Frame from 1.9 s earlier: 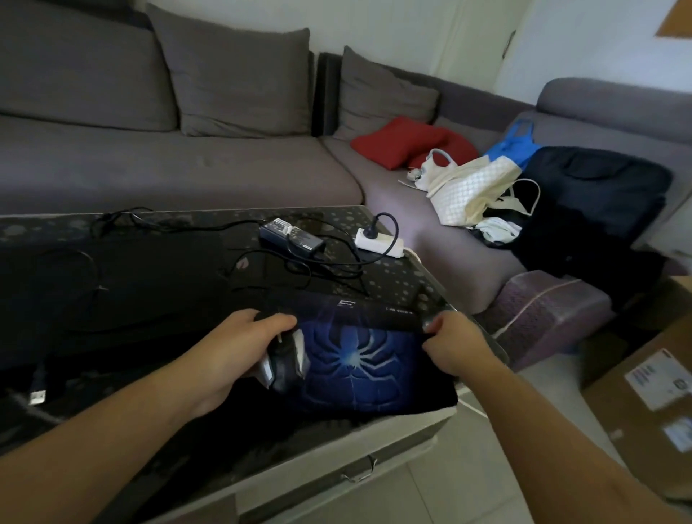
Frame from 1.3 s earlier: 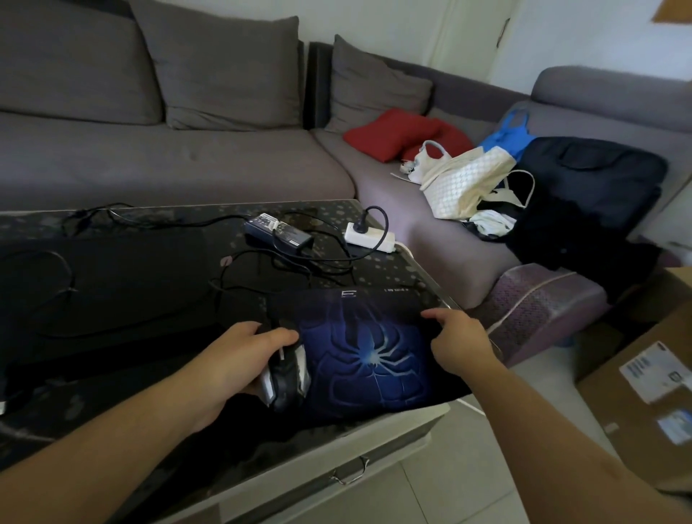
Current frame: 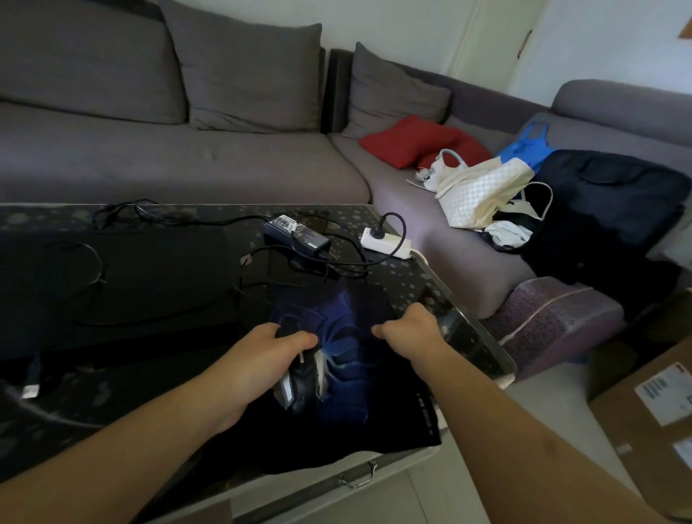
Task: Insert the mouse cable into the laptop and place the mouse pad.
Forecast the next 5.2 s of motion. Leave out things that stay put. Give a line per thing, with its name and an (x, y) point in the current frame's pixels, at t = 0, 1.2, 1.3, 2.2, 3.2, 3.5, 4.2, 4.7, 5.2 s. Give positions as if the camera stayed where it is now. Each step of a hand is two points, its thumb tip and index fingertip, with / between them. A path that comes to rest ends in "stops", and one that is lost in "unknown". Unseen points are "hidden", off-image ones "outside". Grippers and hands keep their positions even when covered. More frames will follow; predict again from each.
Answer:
black and silver mouse: (302, 377) (298, 371) (302, 372) (309, 349) (384, 341) (390, 342) (403, 347) (412, 349) (412, 349)
blue Spider-Man mouse pad: (346, 373) (356, 384) (354, 371) (373, 363) (326, 342) stops
black mouse cable: (151, 319) (142, 321) (146, 322) (162, 318) (270, 273) (268, 258) (126, 249) (158, 229) (124, 214)
left hand: (319, 337)/(320, 346) (313, 333)/(312, 339) (316, 334)/(318, 339) (319, 310)/(321, 320) (288, 287)/(290, 271) (279, 271)/(292, 262) (100, 179)/(139, 179) (130, 202)/(156, 200) (73, 195)/(94, 194)
right hand: (362, 331)/(391, 326) (411, 369)/(436, 395) (398, 340)/(421, 364) (409, 309)/(437, 283) (377, 361)/(382, 342) (344, 342)/(360, 284) (300, 313)/(310, 284) (225, 274)/(218, 286) (413, 245)/(411, 239)

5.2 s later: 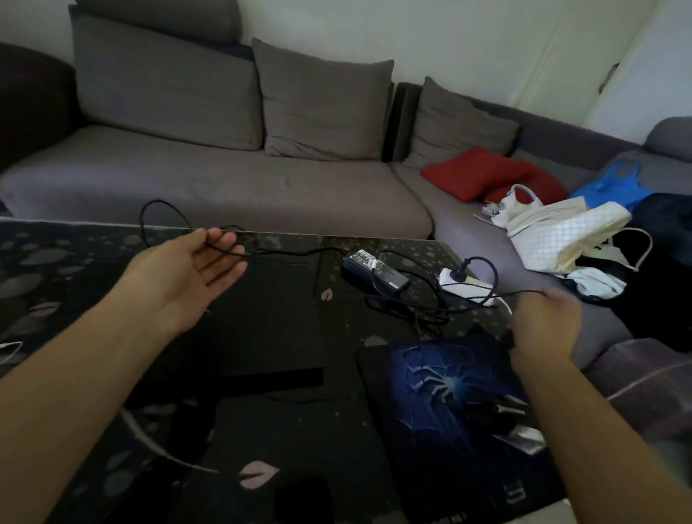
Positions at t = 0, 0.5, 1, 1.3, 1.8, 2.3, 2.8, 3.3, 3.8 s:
black mouse cable: (243, 254) (320, 295) (261, 259) (273, 292) (326, 311) (336, 290) (331, 294) (322, 278) (323, 276)
black laptop: (205, 319) (205, 319) (205, 319) (205, 319) (205, 319) (205, 319) (181, 311) (175, 301) (172, 302)
left hand: (205, 234)/(224, 235) (313, 284)/(332, 277) (218, 227)/(238, 224) (262, 258)/(288, 263) (316, 307)/(330, 308) (345, 356)/(343, 351) (337, 364)/(325, 358) (330, 346)/(322, 345) (332, 346)/(322, 344)
right hand: (521, 303)/(517, 296) (321, 324)/(317, 290) (436, 310)/(423, 313) (442, 326)/(455, 313) (322, 323)/(312, 307) (332, 294)/(335, 290) (330, 296)/(329, 291) (322, 281)/(320, 274) (329, 270)/(330, 280)

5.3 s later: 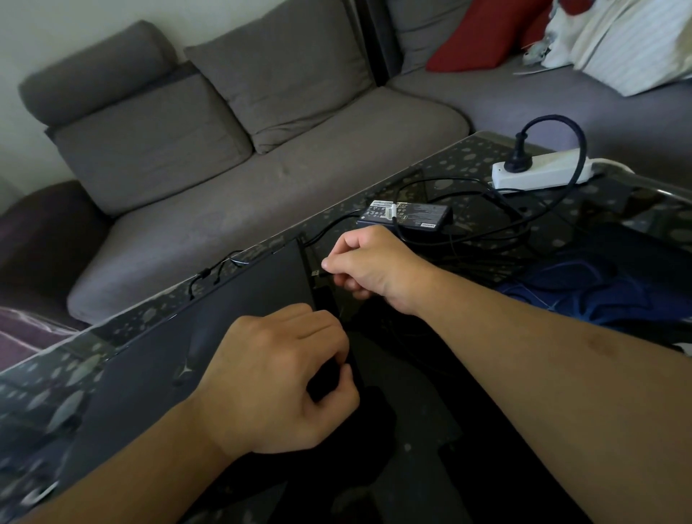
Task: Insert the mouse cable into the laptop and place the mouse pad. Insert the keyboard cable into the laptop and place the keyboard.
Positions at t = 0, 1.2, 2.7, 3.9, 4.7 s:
black mouse cable: (323, 271) (323, 280) (378, 282) hidden hidden
black laptop: (186, 370) (189, 375) (217, 374) stops
left hand: (346, 368)/(335, 371) (355, 369)/(337, 385) (352, 342)/(355, 335) outside outside
right hand: (328, 266)/(332, 269) (323, 277)/(328, 285) (385, 247)/(382, 226) outside outside

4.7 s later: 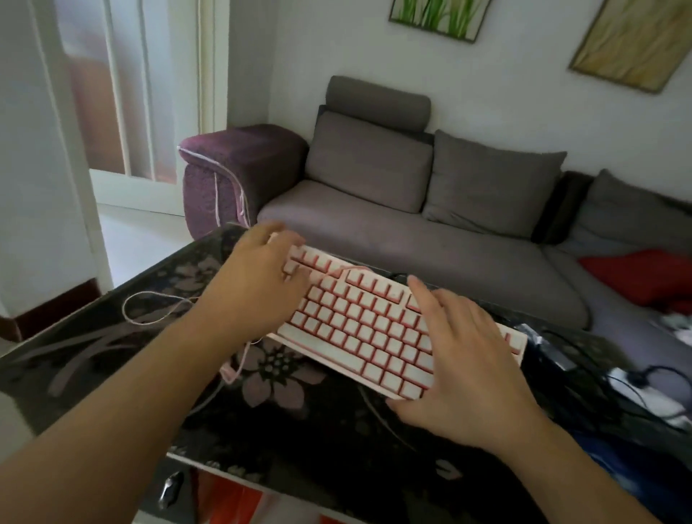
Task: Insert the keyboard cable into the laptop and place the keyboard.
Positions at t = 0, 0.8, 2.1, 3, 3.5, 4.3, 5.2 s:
white and pink keyboard: (378, 324) (450, 350) (402, 284) (436, 350) (422, 359) (421, 367) (398, 442)
pink keyboard cable: (230, 370) (355, 379) (540, 421) (485, 318) (453, 318) (467, 367) (467, 367)
white wired earphones: (162, 308) (162, 308) (162, 308) (162, 308) (162, 308) (162, 308) (280, 359)
left hand: (302, 265)/(301, 241) (425, 272)/(421, 304) (363, 247)/(369, 265) (399, 289)/(399, 311) (377, 293)/(381, 319) (381, 293)/(386, 323) (258, 348)/(258, 351)
right hand: (378, 406)/(411, 275) (525, 430)/(550, 313) (582, 346)/(577, 381) (487, 376)/(516, 292) (475, 345)/(465, 333) (418, 427)/(444, 302) (431, 519)/(397, 372)

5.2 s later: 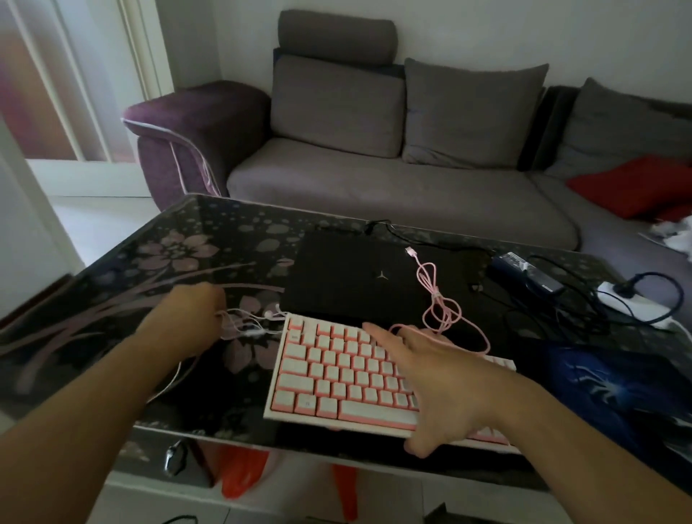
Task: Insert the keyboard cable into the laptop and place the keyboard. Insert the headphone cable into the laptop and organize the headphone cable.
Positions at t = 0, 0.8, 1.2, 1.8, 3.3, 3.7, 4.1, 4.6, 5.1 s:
white and pink keyboard: (389, 384) (377, 383) (376, 389) (382, 396) stops
pink keyboard cable: (438, 300) (438, 300) (438, 300) (399, 282) (193, 296) (204, 298) (208, 293) (202, 282) (232, 265)
white wired earphones: (243, 324) (212, 315) (212, 315) (212, 315) (212, 315) (212, 315) (212, 315) (212, 315) (229, 317)
left hand: (223, 317)/(224, 320) (359, 425)/(366, 325) (354, 438)/(381, 323) (339, 278)/(347, 278) (278, 255)/(279, 253) (284, 250)/(285, 249) (288, 250)/(291, 246) (287, 248)/(294, 241) (244, 271)/(256, 270)
right hand: (411, 450)/(366, 318) (379, 439)/(355, 340) (392, 445)/(360, 350) (401, 280)/(402, 281) (289, 264)/(298, 240) (288, 265)/(297, 240) (285, 265)/(295, 240) (287, 265)/(299, 241) (276, 294)/(268, 289)

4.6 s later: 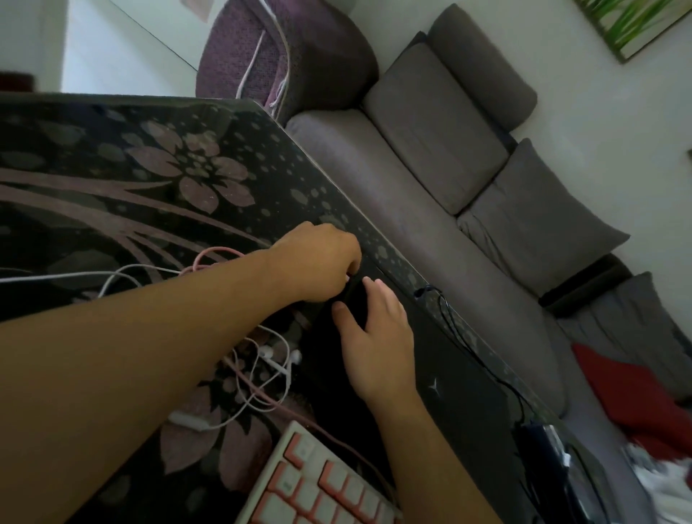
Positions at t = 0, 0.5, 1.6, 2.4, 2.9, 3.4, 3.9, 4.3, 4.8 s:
pink keyboard cable: (216, 257) (373, 386) stops
white wired earphones: (254, 378) (236, 352) (440, 401) (444, 401) (401, 426) (417, 404) (449, 422) (493, 395) (491, 384)
left hand: (347, 271)/(358, 265) (295, 290)/(311, 298) (483, 467)/(516, 428) (420, 414)/(436, 397) (521, 440)/(512, 419) (454, 411)/(486, 392) (576, 434)/(561, 474) (530, 311)/(497, 329) (551, 316)/(525, 346)
right hand: (338, 299)/(366, 271) (314, 353)/(306, 336) (593, 387)/(593, 350) (680, 504)/outside outside/(516, 483) (531, 486)/(535, 495) (584, 486)/(585, 488) outside outside/(672, 518)

